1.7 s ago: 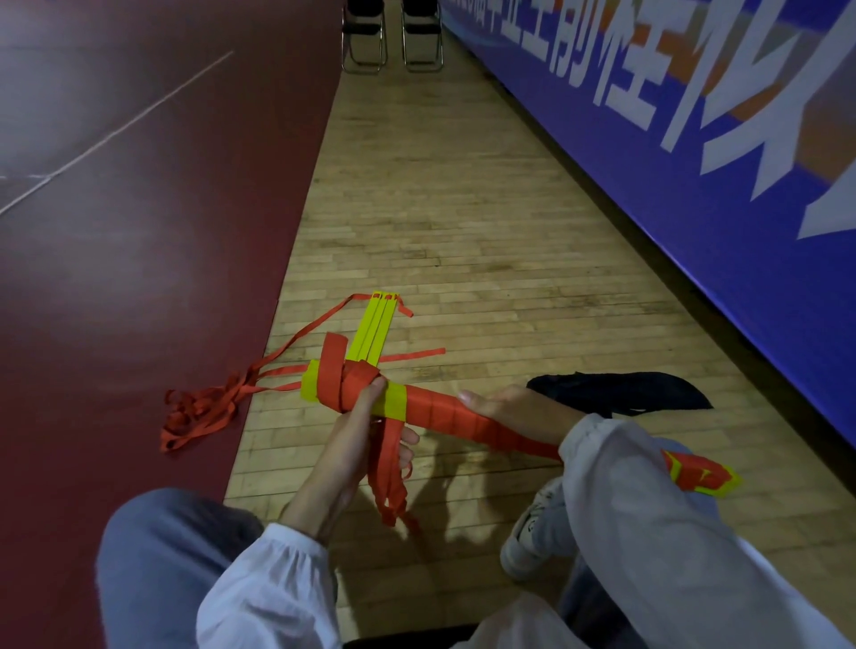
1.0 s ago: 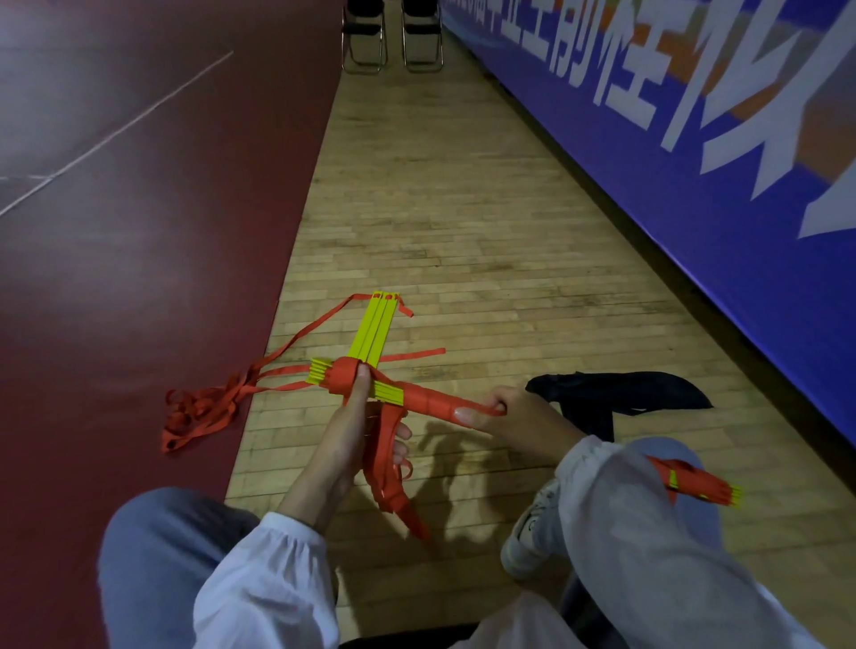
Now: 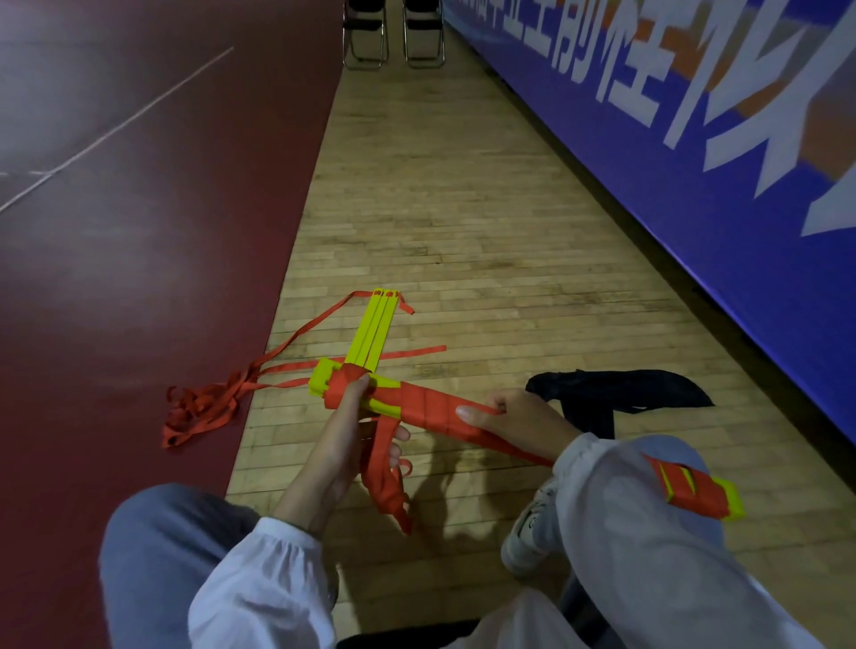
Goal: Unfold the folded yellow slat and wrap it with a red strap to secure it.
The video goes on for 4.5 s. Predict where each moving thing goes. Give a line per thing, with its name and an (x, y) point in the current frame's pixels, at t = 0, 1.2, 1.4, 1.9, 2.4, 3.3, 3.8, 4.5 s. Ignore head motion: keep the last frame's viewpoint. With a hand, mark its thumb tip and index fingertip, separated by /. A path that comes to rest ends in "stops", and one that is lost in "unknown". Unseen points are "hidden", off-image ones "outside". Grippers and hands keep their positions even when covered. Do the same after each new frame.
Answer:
yellow slat bundle wrapped in red strap: (519, 434) (523, 422) (525, 422) (527, 406) (530, 429) (529, 417) (534, 424) (529, 437)
left hand: (370, 371)/(403, 407) (385, 381)/(409, 399) (382, 371)/(417, 407) (386, 404)/(408, 415) (386, 359)/(408, 401) (375, 361)/(408, 408) (392, 360)/(405, 402) (329, 359)/(400, 406)
right hand: (457, 408)/(497, 423) (463, 413)/(498, 410) (461, 414)/(494, 412) (469, 400)/(503, 398) (466, 400)/(502, 412) (459, 411)/(484, 408) (455, 432)/(497, 406) (455, 399)/(477, 432)

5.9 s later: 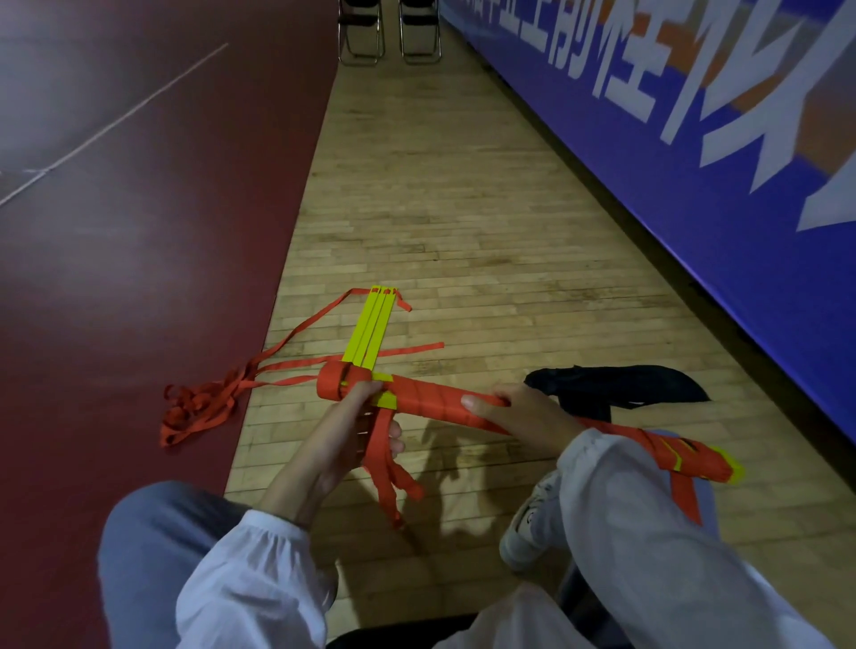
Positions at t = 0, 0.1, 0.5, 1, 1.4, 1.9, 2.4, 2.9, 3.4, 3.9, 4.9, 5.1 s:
yellow slat bundle wrapped in red strap: (524, 420) (525, 419) (530, 409) (534, 416) (534, 425) (534, 429) (535, 428) (537, 434) (539, 433) (539, 444) (538, 424) (537, 428)
left hand: (383, 381)/(402, 411) (381, 375)/(407, 420) (373, 367)/(404, 407) (379, 377)/(403, 406) (382, 370)/(399, 412) (383, 370)/(402, 411) (382, 380)/(391, 406) (380, 396)/(392, 414) (395, 412)/(399, 409) (405, 425)/(407, 407) (407, 396)/(401, 397) (403, 396)/(405, 403)
right hand: (462, 395)/(478, 417) (463, 400)/(481, 417) (464, 393)/(487, 396) (460, 414)/(501, 402) (458, 431)/(490, 409) (457, 400)/(481, 429) (452, 430)/(478, 397) (456, 424)/(474, 422) (454, 422)/(485, 403) (441, 418)/(471, 406) (444, 400)/(461, 371) (436, 411)/(460, 375)

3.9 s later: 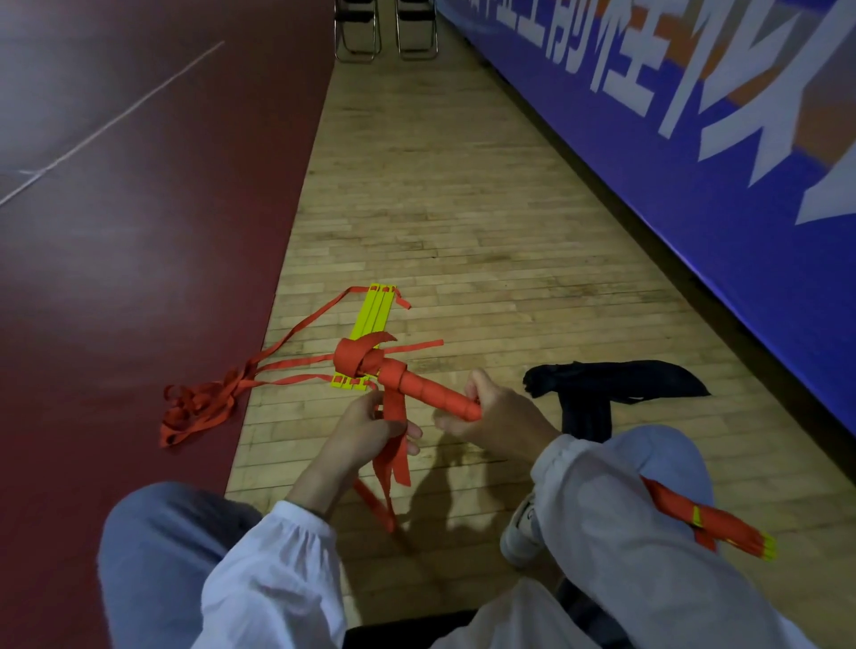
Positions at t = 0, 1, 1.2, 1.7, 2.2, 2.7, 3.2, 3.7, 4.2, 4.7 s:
yellow slat bundle wrapped in red strap: (538, 440) (536, 421) (535, 425) (534, 444) (534, 443) (518, 427) (517, 434) (512, 425) (512, 429) (514, 422)
left hand: (403, 423)/(405, 405) (404, 393)/(399, 395) (401, 394)/(403, 401) (408, 376)/(403, 409) (409, 370)/(411, 396) (404, 382)/(407, 391) (385, 355)/(405, 385) (395, 365)/(397, 381) (395, 376)/(401, 385) (404, 385)/(405, 397)
right hand: (439, 416)/(469, 403) (441, 397)/(458, 368) (434, 408)/(458, 372) (429, 426)/(447, 393) (449, 395)/(456, 423) (432, 415)/(450, 401) (442, 417)/(449, 395) (440, 400)/(457, 400) (454, 398)/(480, 433) (454, 410)/(475, 403)

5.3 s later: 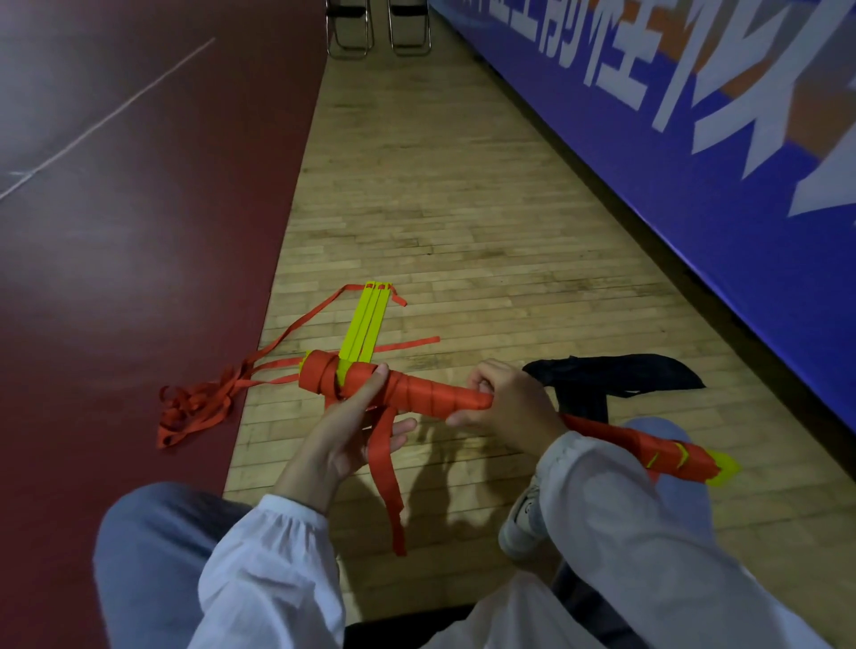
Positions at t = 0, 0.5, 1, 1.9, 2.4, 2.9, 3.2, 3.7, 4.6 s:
yellow slat bundle wrapped in red strap: (508, 412) (509, 423) (513, 419) (513, 424) (511, 424) (514, 430) (512, 431) (512, 426) (509, 434)
left hand: (393, 367)/(402, 389) (397, 382)/(404, 390) (382, 414)/(407, 412) (402, 394)/(412, 407) (404, 382)/(420, 403) (415, 386)/(416, 398) (414, 387)/(416, 399) (411, 381)/(424, 402) (407, 404)/(416, 414)
right hand: (445, 423)/(474, 395) (452, 391)/(464, 416) (452, 390)/(473, 415) (460, 407)/(468, 416) (454, 420)/(466, 404) (455, 401)/(465, 412) (457, 394)/(467, 432) (454, 395)/(474, 427) (456, 411)/(468, 421)

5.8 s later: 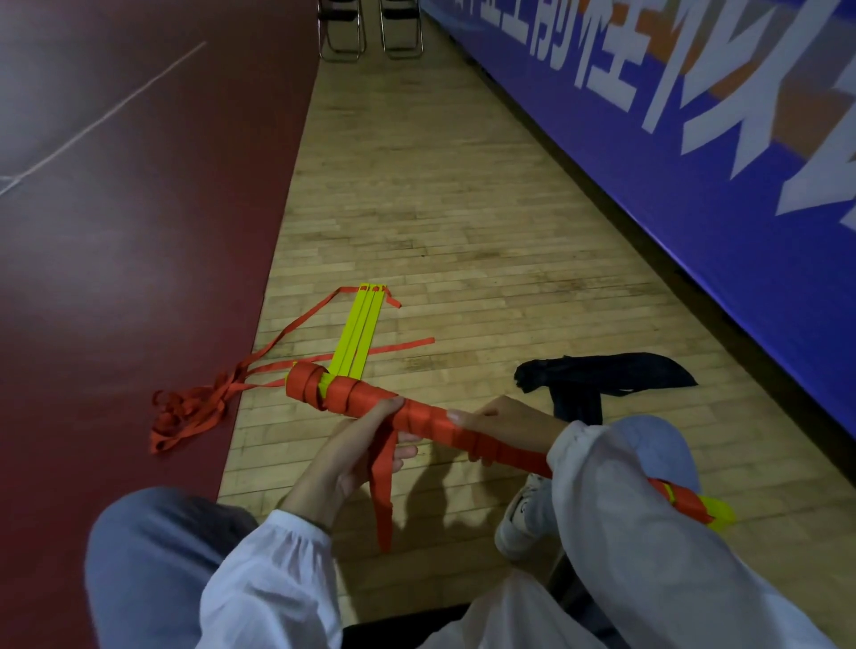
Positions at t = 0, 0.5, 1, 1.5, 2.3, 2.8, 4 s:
yellow slat bundle wrapped in red strap: (502, 446) (498, 433) (491, 435) (489, 433) (491, 445) (492, 443) (479, 447)
right hand: (445, 412)/(463, 447) (438, 415)/(458, 422) (437, 407)/(456, 414) (443, 407)/(464, 431) (435, 413)/(463, 424) (445, 408)/(467, 448) (438, 410)/(465, 442)

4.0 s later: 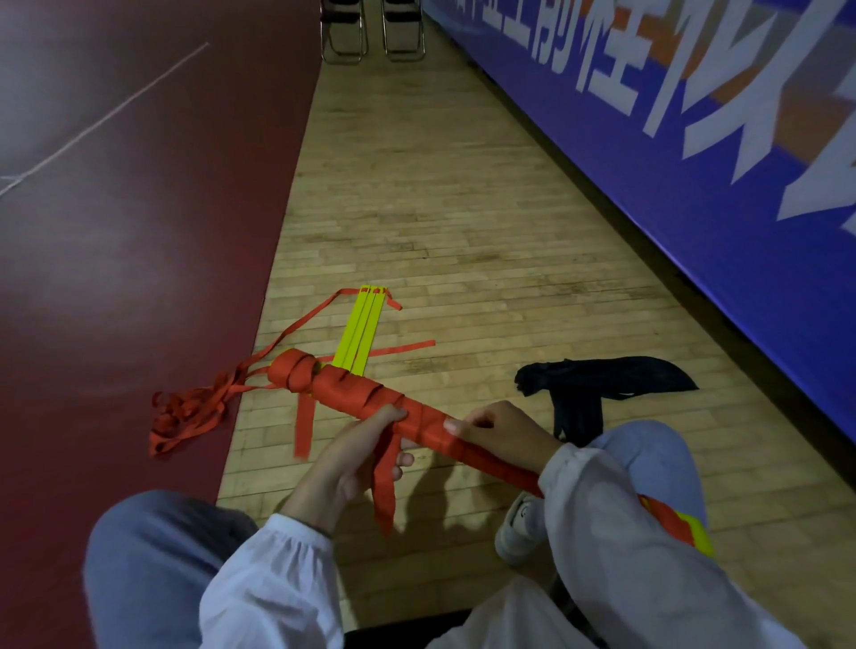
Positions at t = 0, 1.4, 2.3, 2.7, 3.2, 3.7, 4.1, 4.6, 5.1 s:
left hand: (409, 415)/(418, 427) (413, 407)/(421, 428) (412, 408)/(420, 432) (416, 426)/(424, 436) (418, 424)/(426, 438) (424, 409)/(425, 430) (424, 417)/(424, 435) (422, 412)/(431, 442) (418, 423)/(423, 436)
right hand: (441, 415)/(467, 446) (436, 424)/(451, 458) (432, 437)/(453, 434) (442, 427)/(463, 449) (439, 435)/(456, 434) (433, 450)/(457, 431) (441, 428)/(468, 457) (450, 430)/(475, 458) (428, 452)/(456, 441)

